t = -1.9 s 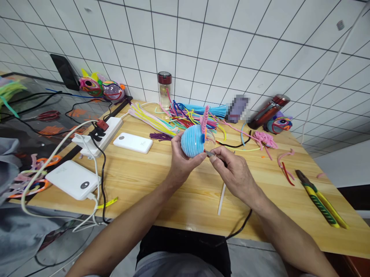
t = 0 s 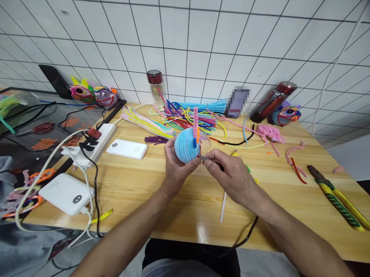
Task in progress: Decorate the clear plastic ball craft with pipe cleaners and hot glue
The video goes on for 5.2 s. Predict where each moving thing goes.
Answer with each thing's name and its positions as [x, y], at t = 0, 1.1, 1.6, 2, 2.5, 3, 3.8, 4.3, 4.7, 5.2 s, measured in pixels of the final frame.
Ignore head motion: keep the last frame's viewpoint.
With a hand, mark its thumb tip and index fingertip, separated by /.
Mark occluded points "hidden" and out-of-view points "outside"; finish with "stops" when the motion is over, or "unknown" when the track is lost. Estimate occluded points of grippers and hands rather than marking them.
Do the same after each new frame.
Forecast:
clear ball craft with pipe cleaners: [187, 145] [189, 145] [203, 152] [204, 151] [207, 152] [207, 154] [209, 149] [200, 149] [205, 156] [203, 151]
small black thread snips: [204, 158] [225, 147] [257, 160] [272, 166] stops
left hand: [201, 158]/[179, 139] [197, 155]/[180, 138] [197, 154]/[196, 140] [198, 156]/[195, 141] [193, 149]/[192, 146] [194, 152]/[192, 147] [201, 154]/[199, 143] [194, 151]/[196, 142] [204, 158]/[203, 146] [198, 148]/[203, 144]
right hand: [204, 159]/[206, 168] [224, 149]/[223, 154] [261, 159]/[263, 157] [203, 170]/[224, 134] [207, 168]/[220, 139] [208, 170]/[221, 141] [204, 164]/[218, 141] [238, 146]/[229, 146] [214, 158]/[214, 145] [215, 161]/[215, 146]

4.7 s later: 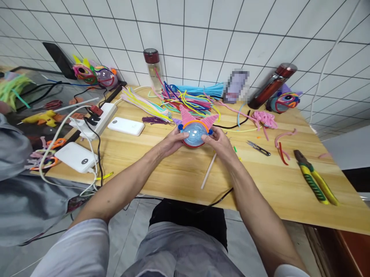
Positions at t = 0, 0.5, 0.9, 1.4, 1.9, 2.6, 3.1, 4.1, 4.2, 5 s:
left hand: [191, 133]/[194, 125] [187, 124]/[193, 123] stops
right hand: [200, 134]/[204, 126] [201, 137]/[205, 125] [200, 136]/[205, 126] [204, 136]/[210, 127] [202, 137]/[210, 126] [202, 138]/[212, 121] [197, 142]/[211, 120] [201, 138]/[208, 123] [201, 138]/[209, 123] [204, 135]/[210, 123]

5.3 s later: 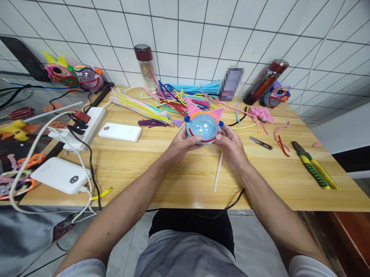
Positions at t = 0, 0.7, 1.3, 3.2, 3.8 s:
clear ball craft with pipe cleaners: [203, 128] [203, 129] [202, 130] [175, 102] [174, 105]
yellow and green pliers: [312, 165] [312, 165] [312, 165] [336, 140] [187, 152]
left hand: [204, 137]/[199, 126] [197, 127]/[196, 118] [204, 140]/[197, 121] [170, 109]/[171, 102] [170, 113]/[171, 104]
right hand: [214, 135]/[215, 123] [212, 137]/[212, 125] [208, 140]/[211, 124] [324, 149]/[325, 150] [205, 147]/[205, 149]

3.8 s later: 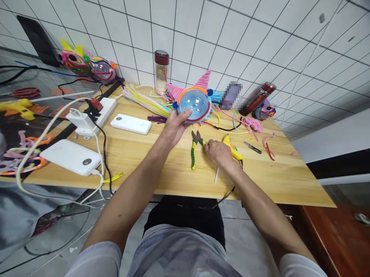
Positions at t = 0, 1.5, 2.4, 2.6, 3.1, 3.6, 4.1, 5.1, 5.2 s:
clear ball craft with pipe cleaners: [194, 104] [205, 125] [207, 141] [206, 141] [207, 140] [208, 139] [208, 139] [209, 141] [209, 141]
yellow and green pliers: [197, 145] [218, 155] stops
yellow hot glue gun: [231, 148] [238, 154] [238, 144] stops
left hand: [192, 109]/[189, 103] [209, 133]/[201, 121] [206, 153]/[204, 130] [208, 151]/[204, 131] [204, 152]/[202, 132] [210, 149]/[205, 137] [212, 147]/[204, 137] [211, 142]/[206, 133] [212, 141]/[206, 134]
right hand: [208, 145]/[207, 148] [240, 161]/[238, 155] [215, 150]/[212, 138] [217, 146]/[212, 137] [219, 143]/[212, 138] [218, 142]/[213, 139] [218, 141]/[212, 140] [220, 139]/[212, 140] [221, 140]/[213, 139]

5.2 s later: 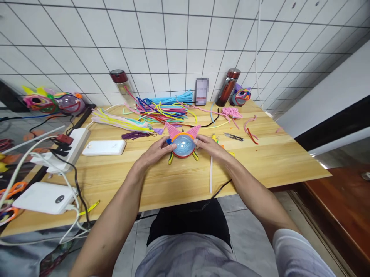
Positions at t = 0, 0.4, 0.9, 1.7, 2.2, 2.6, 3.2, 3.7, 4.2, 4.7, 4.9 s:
left hand: [179, 146]/[179, 138] [178, 145]/[179, 142] [180, 149]/[175, 145] [178, 149]/[175, 143] [145, 122]/[146, 127] [144, 123]/[148, 133] [204, 148]/[200, 154] [200, 133]/[198, 140] [186, 124]/[185, 127] [171, 100]/[175, 100] [198, 126]/[202, 131]
right hand: [190, 141]/[187, 141] [189, 141]/[188, 142] [190, 140]/[190, 144] [189, 140]/[187, 137] [257, 129]/[255, 129] [263, 149]/[265, 151] [226, 156]/[226, 160] [201, 133]/[206, 137] [200, 124]/[204, 129] [232, 111]/[234, 119] [212, 132]/[219, 138]

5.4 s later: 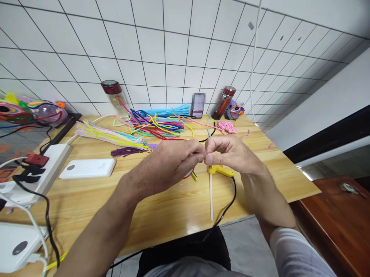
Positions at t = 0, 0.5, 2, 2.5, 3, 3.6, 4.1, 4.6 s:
left hand: [199, 153]/[199, 162] [192, 149]/[192, 156] [187, 152]/[189, 159] [187, 158]/[188, 165] [186, 155]/[188, 159] [191, 144]/[193, 146] [186, 146]/[191, 153] [189, 152]/[190, 162]
right hand: [199, 161]/[210, 161] [197, 155]/[201, 155] [192, 155]/[193, 159] [194, 166]/[193, 164] [189, 173]/[192, 168] [195, 148]/[195, 155] [193, 152]/[195, 155] [191, 159]/[196, 161]

